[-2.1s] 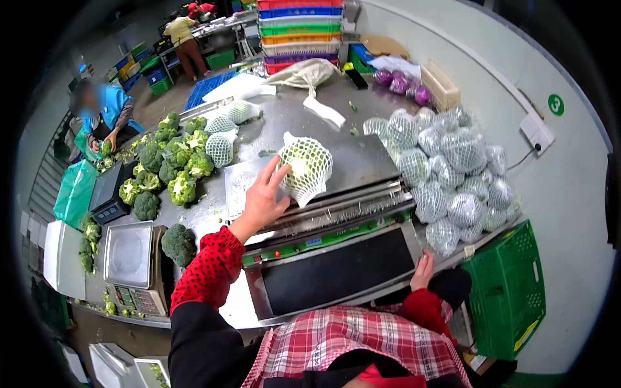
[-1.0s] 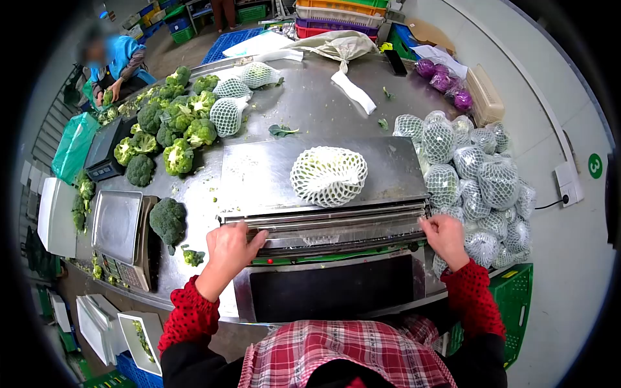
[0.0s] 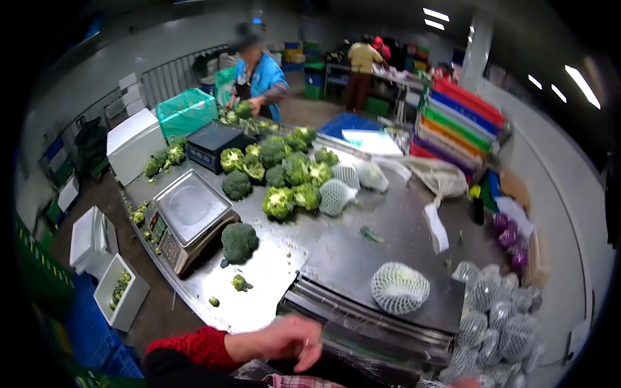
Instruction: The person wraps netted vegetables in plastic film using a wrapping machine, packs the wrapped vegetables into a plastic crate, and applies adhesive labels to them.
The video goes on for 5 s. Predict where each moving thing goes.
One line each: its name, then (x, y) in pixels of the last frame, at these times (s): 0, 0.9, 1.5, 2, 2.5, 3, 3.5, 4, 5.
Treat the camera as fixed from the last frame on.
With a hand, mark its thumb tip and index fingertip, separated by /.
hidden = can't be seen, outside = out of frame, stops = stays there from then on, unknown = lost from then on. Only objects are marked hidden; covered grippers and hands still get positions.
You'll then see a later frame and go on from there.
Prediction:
broccoli in white foam net: (400, 287) (409, 314) (360, 376) outside outside outside (410, 373) (527, 298) hidden
clear plastic film: (374, 359) (401, 327) (377, 379) outside outside hidden hidden hidden hidden
left hand: (315, 335)/(305, 346) (386, 313)/(406, 290) (323, 375)/(324, 381) (266, 360)/(262, 375) outside outside (390, 381)/(402, 345) (328, 357)/(346, 353) (332, 186)/(327, 178)
right hand: outside (428, 329)/(434, 306) outside outside outside outside (438, 377)/(424, 358) (539, 296)/(545, 302) (533, 295)/(543, 294)

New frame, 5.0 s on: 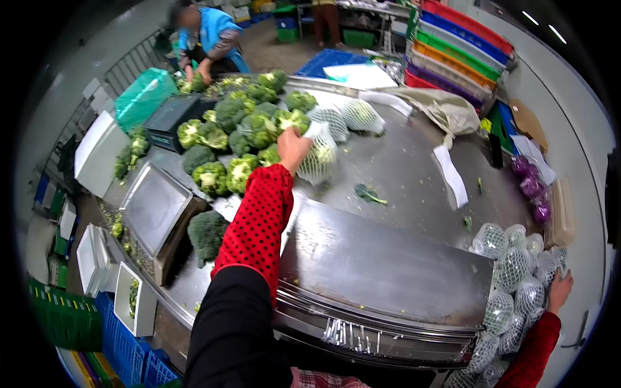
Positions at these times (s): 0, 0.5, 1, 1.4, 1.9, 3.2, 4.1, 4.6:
broccoli in white foam net: (316, 155) (373, 217) (418, 301) (420, 300) (420, 300) outside outside outside
clear plastic film: hidden hidden hidden hidden (394, 345) outside hidden hidden
left hand: (307, 141)/(298, 132) (343, 189)/(345, 192) (408, 284)/(392, 259) (340, 318)/(326, 303) (342, 325)/(328, 326) outside/(355, 380) outside outside

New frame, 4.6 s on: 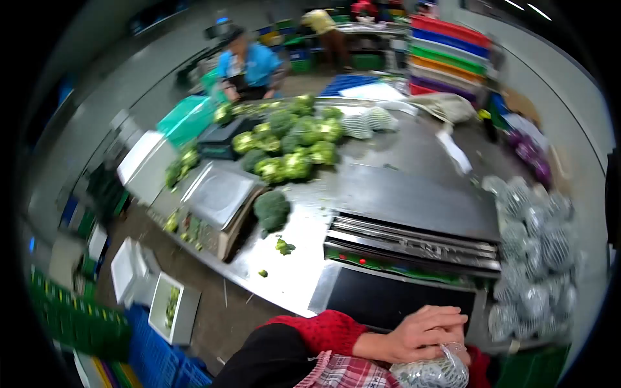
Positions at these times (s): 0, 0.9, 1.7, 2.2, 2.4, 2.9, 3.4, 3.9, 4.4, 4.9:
broccoli in white foam net: (430, 369) (546, 163) hidden hidden hidden hidden hidden hidden hidden hidden
broccoli in white foam net: (356, 126) (356, 126) (355, 126) (371, 130) (405, 136) (438, 210) (436, 206) (436, 206) (448, 210) (410, 296)
clear plastic film: hidden hidden hidden hidden hidden hidden (435, 249) (442, 177) (449, 206) (432, 285)
left hand: (437, 354)/(454, 332) (429, 245)/(432, 227) (358, 127)/(365, 117) (361, 113)/(359, 117) (387, 114)/(391, 121) (421, 183)/(413, 185) (394, 238)/(377, 241) (420, 133)/(419, 142) (422, 198)/(442, 181) (381, 296)/(380, 311)
right hand: (445, 314)/(433, 309) (552, 162)/(559, 159) (522, 171)/(534, 171) (508, 163)/(512, 145) (453, 160)/(458, 133) (467, 221)/(475, 199) (476, 252)/(488, 261) (499, 161)/(490, 166) (467, 214)/(467, 197) (454, 298)/(439, 308)

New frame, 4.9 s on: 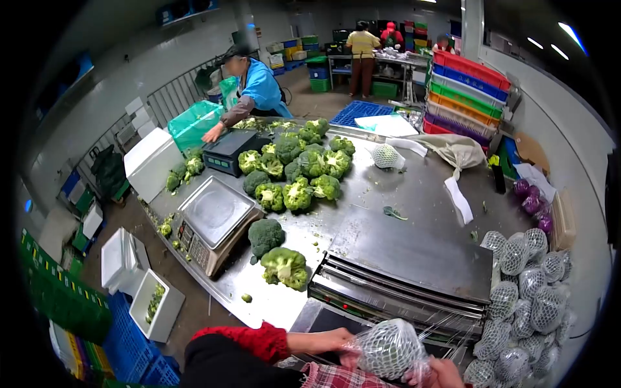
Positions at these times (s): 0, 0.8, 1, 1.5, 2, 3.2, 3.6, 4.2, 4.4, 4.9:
broccoli in white foam net: (390, 348) (375, 372) outside outside (575, 274) hidden hidden hidden hidden hidden
broccoli in white foam net: (387, 156) (387, 156) (387, 156) (387, 156) (387, 156) (393, 157) (423, 176) (436, 259) stops
clear plastic film: (412, 344) hidden hidden hidden hidden hidden hidden hidden (425, 307) (467, 241)
left hand: (360, 348)/(356, 360) (361, 384)/(359, 380) outside/(404, 381) outside/(392, 382) (402, 358)/(421, 333) (391, 165)/(392, 155) (411, 186)/(414, 171) (392, 265)/(394, 250) (381, 289)/(359, 287) (436, 186)/(440, 194)
right hand: (431, 359)/(415, 366) outside outside outside (591, 293)/(586, 282) (587, 299)/(593, 289) (578, 254)/(587, 246) (490, 278)/(490, 271) (471, 316)/(482, 325) (535, 236)/(528, 239)

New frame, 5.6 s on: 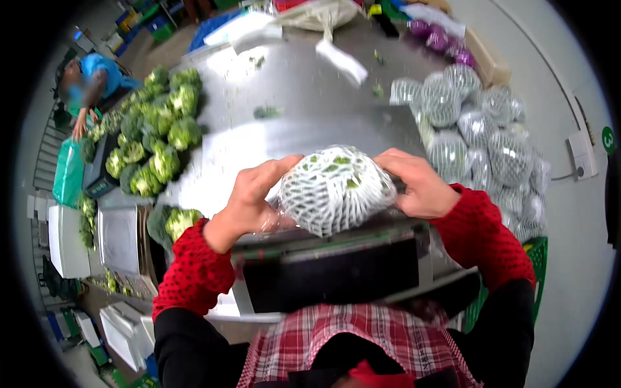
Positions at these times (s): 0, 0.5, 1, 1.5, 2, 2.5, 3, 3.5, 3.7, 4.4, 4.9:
broccoli in white foam net: (336, 189) (332, 273) (346, 318) (375, 311) (423, 377) (476, 248) hidden hidden hidden hidden hidden
clear plastic film: (330, 199) (353, 279) (363, 320) (375, 306) hidden hidden hidden hidden hidden hidden hidden
left hand: (306, 210)/(304, 159) (279, 299)/(293, 294) (279, 331)/(275, 345) (354, 322)/(353, 320) outside/(441, 370) (414, 328)/(426, 270) (324, 273)/(310, 250) (321, 323)/(293, 305) (300, 312)/(263, 298) (341, 348)/(328, 334) (382, 355)/(372, 344)
right hand: (378, 195)/(367, 165) (390, 295)/(383, 286) (419, 287)/(414, 299) (367, 305)/(369, 304) (407, 357)/(398, 346) (512, 254)/(494, 225) (536, 119)/(545, 122) (508, 251)/(531, 243) (447, 313)/(467, 304) (388, 344)/(391, 333) (522, 348)/(532, 349)

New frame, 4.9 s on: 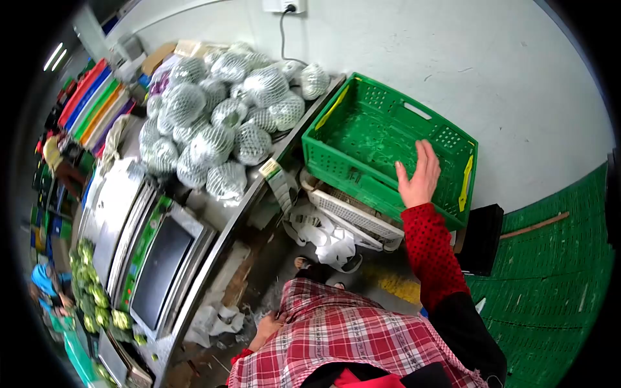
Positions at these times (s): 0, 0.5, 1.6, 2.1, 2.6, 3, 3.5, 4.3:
film-wrapped netted broccoli: (265, 86) (265, 86) (271, 92) (369, 108) (362, 111) (359, 115) stops
film-wrapped netted broccoli: (313, 81) (313, 81) (310, 81) (393, 119) (384, 128) stops
film-wrapped netted broccoli: (285, 111) (285, 111) (285, 111) (285, 111) (285, 111) (285, 108) (408, 122) (417, 126)
film-wrapped netted broccoli: hidden hidden hidden (291, 76) (291, 76) (283, 73) (282, 84) (438, 165)
left hand: (285, 313)/(276, 310) (284, 112)/(231, 30) (286, 100)/(267, 76) (370, 117)/(378, 88) (364, 116)/(367, 96) (287, 81)/(275, 66) (286, 89)/(268, 71) (416, 154)/(414, 139)
right hand: (400, 163)/(416, 145) (400, 195)/(412, 187) (304, 80)/(310, 76) (401, 121)/(407, 119) (392, 132)/(400, 126) (286, 120)/(291, 92) (402, 135)/(422, 119) (453, 157)/(447, 157)

